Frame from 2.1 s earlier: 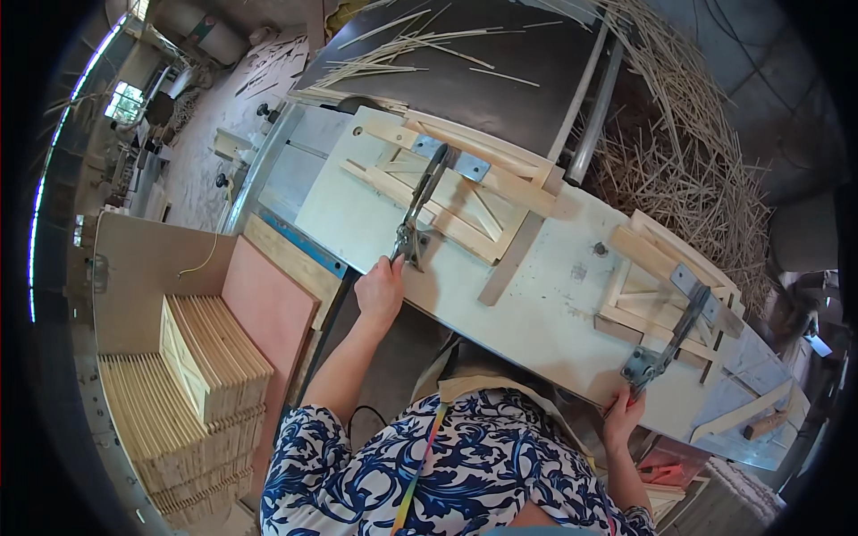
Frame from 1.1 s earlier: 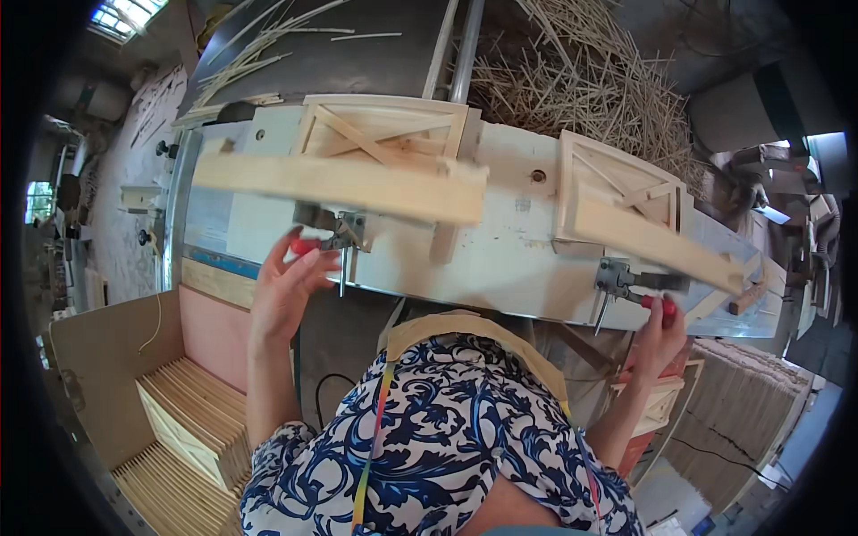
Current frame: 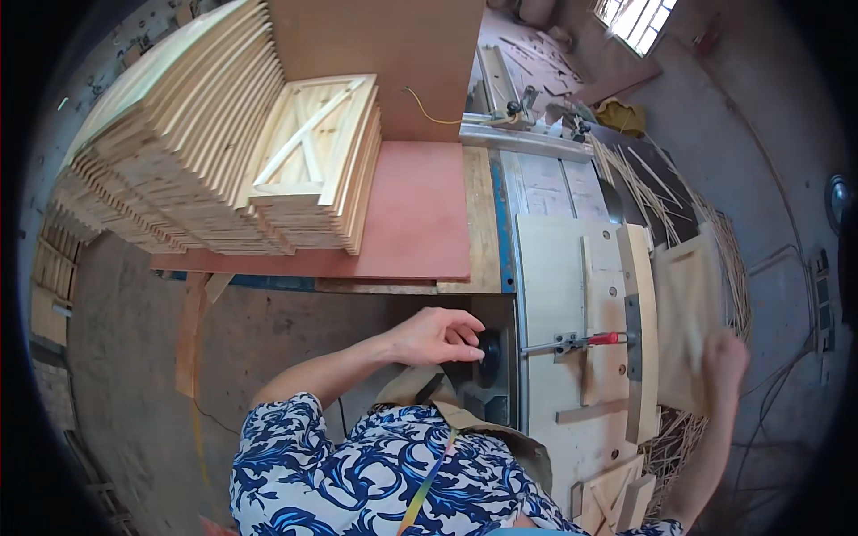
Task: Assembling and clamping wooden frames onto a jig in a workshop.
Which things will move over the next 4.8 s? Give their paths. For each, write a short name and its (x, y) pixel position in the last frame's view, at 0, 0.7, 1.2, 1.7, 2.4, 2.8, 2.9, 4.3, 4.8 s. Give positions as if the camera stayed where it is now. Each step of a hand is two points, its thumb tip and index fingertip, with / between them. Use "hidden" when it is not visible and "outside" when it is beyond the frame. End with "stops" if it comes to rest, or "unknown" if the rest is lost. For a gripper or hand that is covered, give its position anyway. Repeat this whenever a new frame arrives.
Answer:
X-braced wooden frame: (686, 322) (243, 273) (269, 124) (266, 115) (288, 105) stops
X-braced wooden frame: (610, 496) (610, 496) (610, 496) (610, 496) (610, 496) (610, 496) (610, 496) (683, 353) (630, 393)
red-handled toggle clamp with wooden bar: (603, 340) (603, 340) (603, 340) (603, 340) (603, 340) (603, 340) (603, 340) (622, 403) (628, 414)
left hand: (481, 354)/(484, 330) (299, 287)/(314, 260) (286, 195)/(306, 199) (286, 197)/(303, 213) (489, 275)/(490, 288) (724, 448)/(722, 441) (696, 462)/(700, 452) (646, 436)/(648, 417) (552, 459)/(558, 447)
right hand: (723, 338)/(727, 340) (480, 168)/(497, 133) (374, 112)/(389, 110) (359, 115)/(374, 113) (523, 401)/(529, 399) (521, 524)/(525, 522) outside (736, 345)/(745, 331) (665, 388)/(669, 383)

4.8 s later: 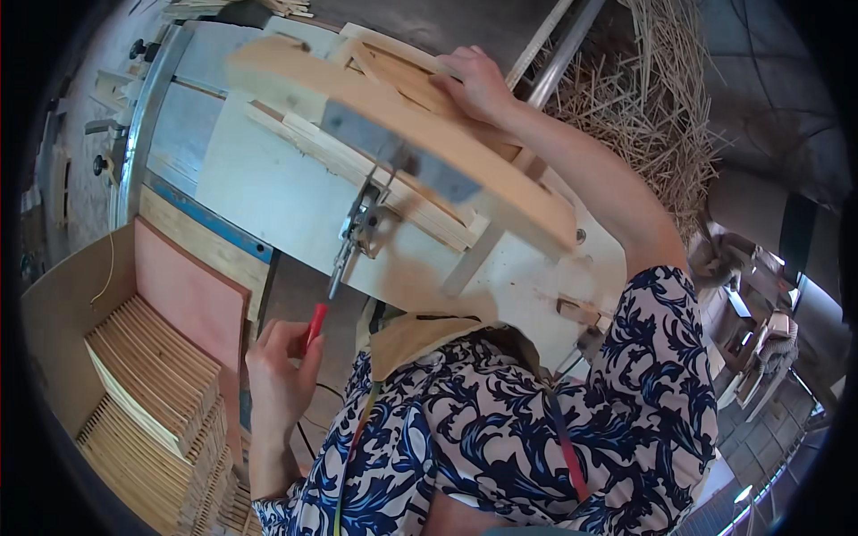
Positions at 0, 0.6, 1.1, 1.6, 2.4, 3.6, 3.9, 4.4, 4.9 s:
X-braced wooden frame: (409, 127) (391, 69) stops
X-braced wooden frame: hidden hidden (582, 387) (589, 383) (723, 52) (608, 175) stops
red-handled toggle clamp with wooden bar: (371, 201) (378, 155) (355, 104) stops
red-handled toggle clamp with wooden bar: (585, 248) (585, 248) (585, 248) (585, 248) (638, 253) (599, 207) (605, 214) (613, 238) (613, 238)
sliding saw table with jig board: (503, 275) (503, 275) (503, 275) (503, 275) (503, 275) (503, 275) (503, 275) (528, 177) (493, 182)
left hand: (325, 339)/(313, 334) (375, 243)/(348, 248) (442, 219)/(461, 190) (571, 280)/(588, 281) outside (616, 147)/(607, 130) (625, 148)/(621, 123) (351, 182)/(347, 200) (336, 170)/(336, 188)
right hand: (442, 79)/(445, 67) (523, 89)/(515, 68) (649, 394)/(649, 406) (572, 389)/(581, 390) (671, 334)/(688, 341) (564, 309)/(569, 310) (562, 297)/(568, 299) (642, 262)/(635, 273) (649, 255)/(650, 277)

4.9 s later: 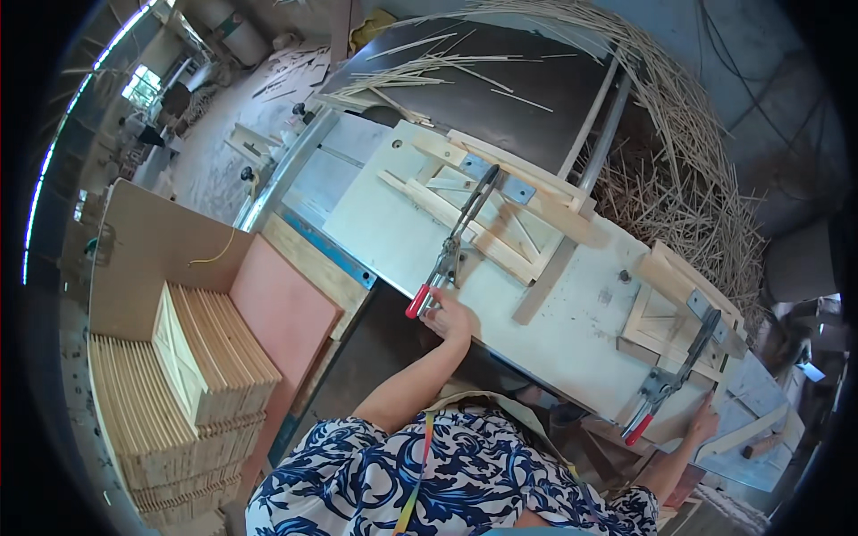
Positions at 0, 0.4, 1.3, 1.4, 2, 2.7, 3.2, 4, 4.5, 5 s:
sliding saw table with jig board: (570, 308) (563, 304) (566, 315) (565, 315) (594, 341) (683, 364) (679, 384) (729, 375) (779, 426) (768, 454)
left hand: (442, 286)/(437, 303) (433, 282)/(434, 295) (430, 273)/(419, 290) (435, 295)/(432, 309) (645, 413)/(621, 420) (653, 400)/(632, 408) (635, 411)/(612, 418) (616, 411)/(600, 401) (662, 438)/(655, 428) (722, 470)/(710, 473)
right hand: (718, 392)/(718, 416) (710, 389)/(712, 416) (705, 404)/(713, 416) (703, 407)/(712, 416) (717, 475)/(713, 467) (766, 473)/(756, 478) (745, 473)/(752, 473) (749, 481)/(748, 483) (772, 490)/(763, 495) unknown

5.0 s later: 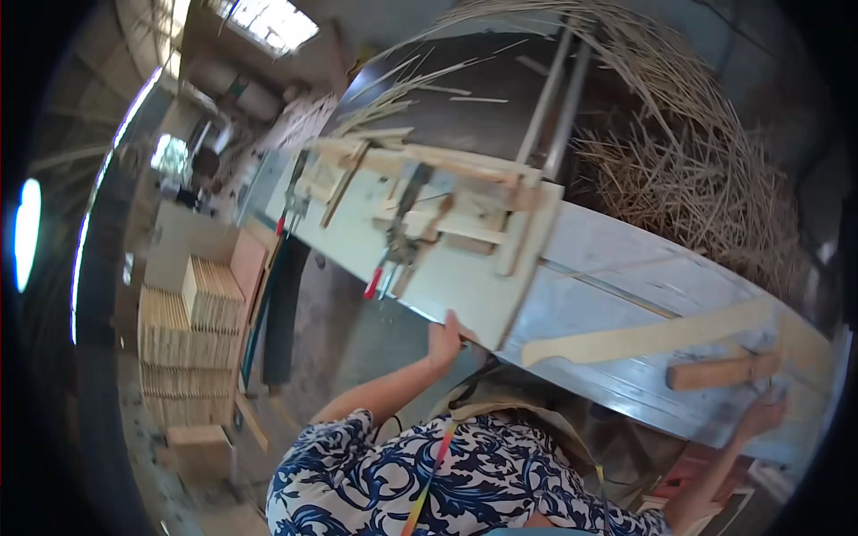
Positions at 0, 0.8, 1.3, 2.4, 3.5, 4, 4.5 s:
X-braced wooden frame: (328, 172) (328, 172) (328, 172) (328, 172) (202, 197) (195, 266) (207, 275)
red-handled toggle clamp with wooden bar: (295, 185) (355, 195) (344, 196) (298, 205) (292, 210) stops
red-handled toggle clamp with wooden bar: (402, 221) (431, 226) (420, 232) (332, 214) stops
sliding saw table with jig board: (365, 221) (382, 216) (369, 216) (358, 223) stops
left hand: (454, 309)/(457, 321) (322, 215)/(322, 227) (314, 216)/(313, 226) (274, 211)/(289, 202) (199, 238)/(192, 239) (213, 283)/(213, 279) (216, 288)/(221, 285)
right hand: (783, 381)/(791, 377) (415, 269)/(433, 264) (398, 265)/(415, 263) (325, 173)/(333, 158) (211, 166)/(209, 164) (197, 227)/(189, 215) (217, 252)/(220, 250)

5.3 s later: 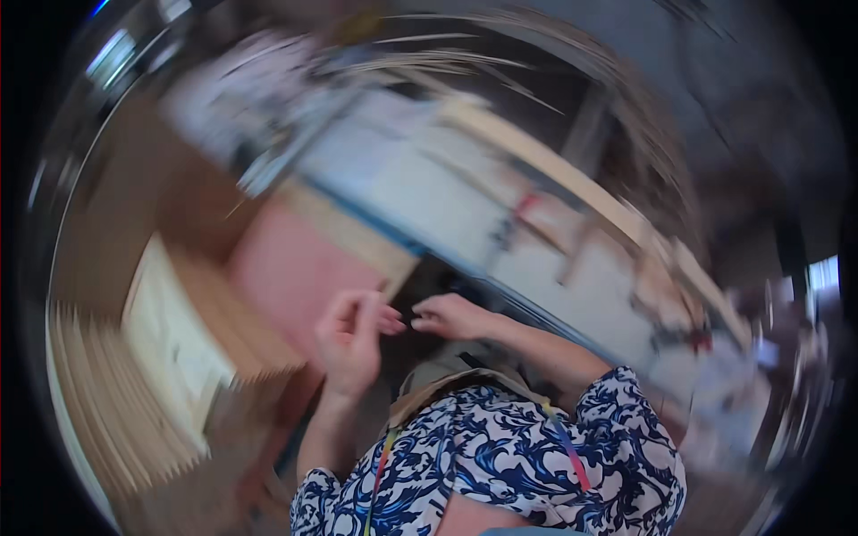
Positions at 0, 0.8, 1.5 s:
X-braced wooden frame: (666, 288) (658, 235) (667, 65)
left hand: (379, 297)/(388, 299) (612, 199)/(614, 190) (596, 6)/(573, 7)
right hand: (424, 324)/(426, 312) (607, 426)/(607, 431) (721, 11)/(706, 8)

